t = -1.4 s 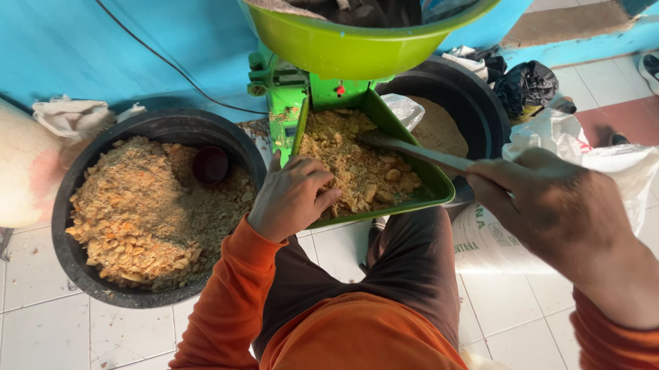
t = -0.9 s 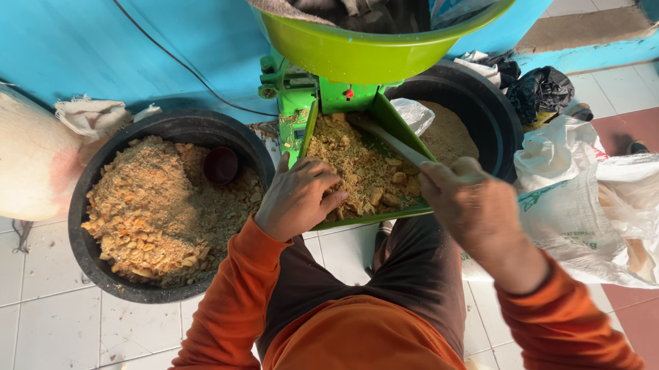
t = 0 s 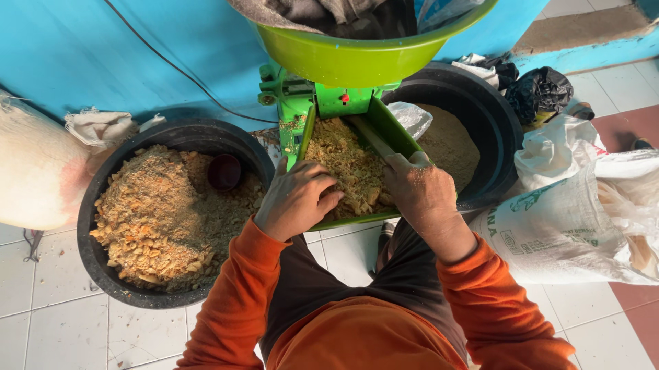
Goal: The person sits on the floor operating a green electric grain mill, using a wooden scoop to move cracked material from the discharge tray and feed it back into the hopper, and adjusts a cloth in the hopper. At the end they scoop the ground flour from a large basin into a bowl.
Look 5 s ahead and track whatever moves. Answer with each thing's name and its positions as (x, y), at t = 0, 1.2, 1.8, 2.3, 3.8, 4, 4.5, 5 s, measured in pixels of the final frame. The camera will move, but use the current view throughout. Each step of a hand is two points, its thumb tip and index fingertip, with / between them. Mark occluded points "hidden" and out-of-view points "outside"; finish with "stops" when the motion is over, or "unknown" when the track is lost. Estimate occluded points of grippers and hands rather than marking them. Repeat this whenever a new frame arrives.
wooden spatula: (377, 142) (462, 175) (442, 169) (411, 157) (379, 143) (399, 145) (502, 208) (437, 172)
left hand: (340, 196)/(331, 187) (342, 198)/(333, 185) (341, 197)/(333, 185) (339, 197)/(332, 186) (337, 198)/(329, 186) (338, 198)/(330, 186) (372, 208)/(372, 211) (342, 178)/(346, 174)
right hand: (389, 170)/(393, 162) (525, 204)/(525, 192) (494, 195)/(494, 179) (435, 183)/(438, 170) (391, 171)/(394, 157) (419, 168)/(420, 159) (542, 215)/(540, 204) (473, 206)/(476, 191)

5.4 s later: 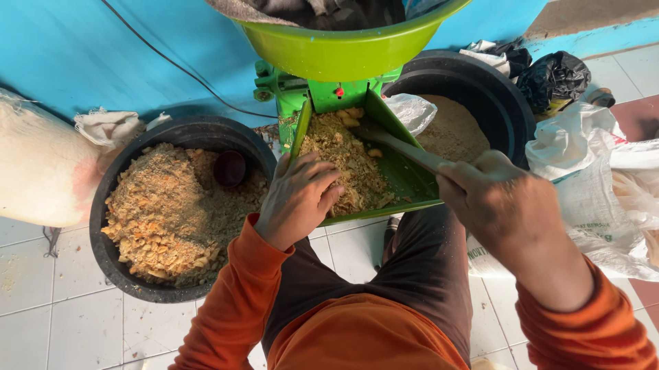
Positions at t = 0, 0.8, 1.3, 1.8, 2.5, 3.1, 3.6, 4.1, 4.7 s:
wooden spatula: (414, 152) (409, 144) (403, 152) (399, 154) (379, 140) (441, 160) (405, 154) (399, 154) (379, 137)
left hand: (340, 189)/(335, 175) (341, 193)/(335, 178) (344, 195)/(337, 182) (344, 197)/(337, 185) (341, 197)/(335, 186) stops
right hand: (441, 178)/(442, 168) (429, 170)/(433, 159) (432, 186)/(437, 177) (420, 185)/(425, 173) (392, 170)/(395, 156) (504, 200)/(503, 183) (430, 185)/(436, 174) (419, 183)/(425, 175) (390, 162)/(395, 152)

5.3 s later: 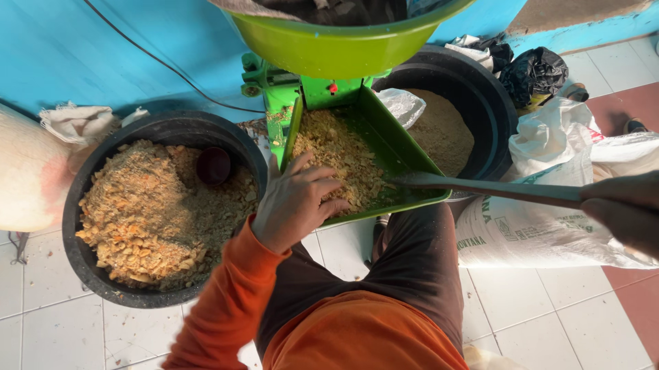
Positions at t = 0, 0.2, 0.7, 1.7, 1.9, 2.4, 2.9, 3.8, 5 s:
wooden spatula: (492, 188) (504, 176) (479, 198) (387, 142) (394, 148) (404, 143) (427, 166) (421, 150) (406, 164)
left hand: (344, 207)/(338, 187) (362, 211)/(373, 203) (328, 160)/(325, 161) (289, 199)/(297, 195) (291, 194)/(298, 195) (302, 166)/(313, 163) (307, 146)/(308, 154) (327, 202)/(312, 178) (335, 187)/(320, 169)
right hand: (536, 201)/(531, 187) (535, 183)/(533, 168) (522, 216)/(522, 194) (410, 169)/(414, 159) (427, 177)/(427, 167) (435, 167)/(438, 163) (472, 195)/(476, 183) (459, 178)/(462, 169) (442, 197)/(445, 189)

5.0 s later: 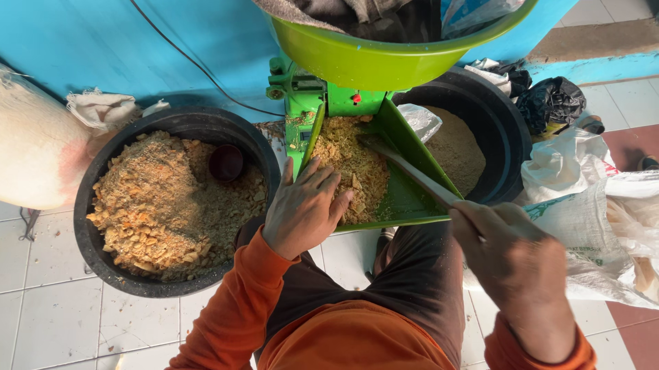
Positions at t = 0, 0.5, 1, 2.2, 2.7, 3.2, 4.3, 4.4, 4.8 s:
wooden spatula: (422, 179) (420, 172) (385, 152) (377, 171) (367, 207) (364, 232) (400, 157) (406, 160) (397, 159)
left hand: (348, 195)/(334, 176) (331, 180)/(333, 170) (317, 163)/(326, 146) (270, 325)/(267, 330) unknown
right hand: (456, 214)/(460, 207) (487, 217)/(491, 204) (457, 177)/(448, 178) (431, 213)/(434, 194) (445, 232)/(438, 216) (433, 251)/(427, 236) (421, 187)/(427, 180) (431, 190)/(436, 184) (419, 188)/(424, 179)

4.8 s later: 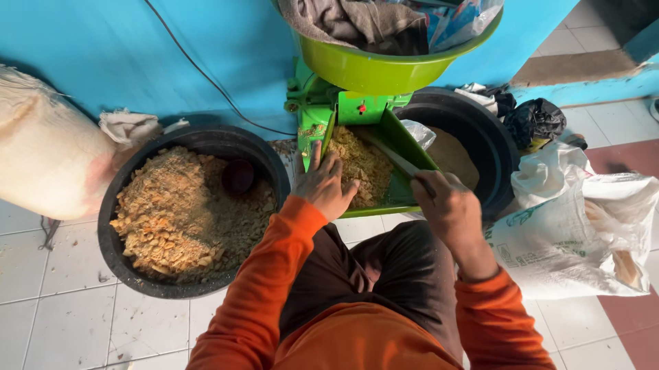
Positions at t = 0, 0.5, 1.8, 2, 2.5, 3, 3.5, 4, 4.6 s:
wooden spatula: (397, 159) (410, 167) (415, 184) (417, 184) (418, 183) (416, 185) (424, 185) (423, 177) (398, 159)
gray-brown cloth: (362, 23) (362, 23) (402, 9) (407, 7) (392, 11) outside (394, 6) (371, 24) (371, 24)
blue and white plastic bag: (461, 23) (461, 23) (461, 23) (461, 23) (461, 23) (437, 29) (444, 34) stops
right hand: (418, 184)/(422, 176) (435, 195)/(439, 185) (442, 217)/(447, 205) (443, 217)/(447, 204) (447, 216)/(451, 203) (445, 218)/(449, 205) (450, 217)/(454, 206) (453, 198)/(455, 188) (417, 183)/(419, 175)

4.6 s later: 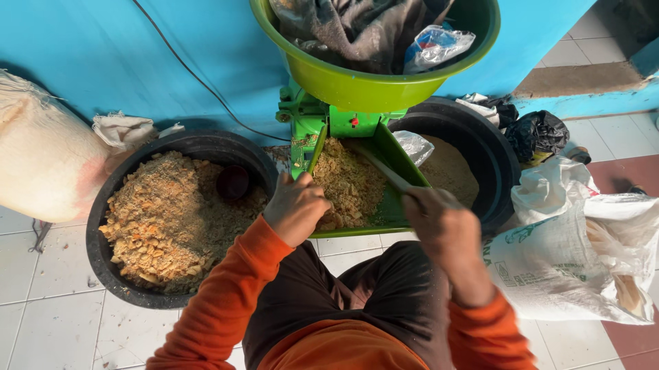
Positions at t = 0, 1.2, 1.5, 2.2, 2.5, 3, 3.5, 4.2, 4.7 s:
wooden spatula: (391, 175) (389, 187) (380, 171) (391, 171) (383, 180) (377, 171) (393, 181) (392, 175) (378, 173)
left hand: (315, 210)/(322, 211) (331, 191)/(331, 185) (333, 195)/(328, 184) (337, 195)/(330, 184) (342, 193)/(331, 185) (343, 191)/(334, 182) (340, 194)/(332, 189) (335, 203)/(327, 193) (335, 208)/(326, 197)
right hand: (410, 200)/(413, 192) (407, 217)/(410, 207) (393, 196)/(398, 191) (408, 197)/(412, 192) (402, 207)/(406, 202) (389, 194)/(395, 188) (418, 208)/(420, 200) (409, 205)/(411, 194) (392, 201)/(396, 191)

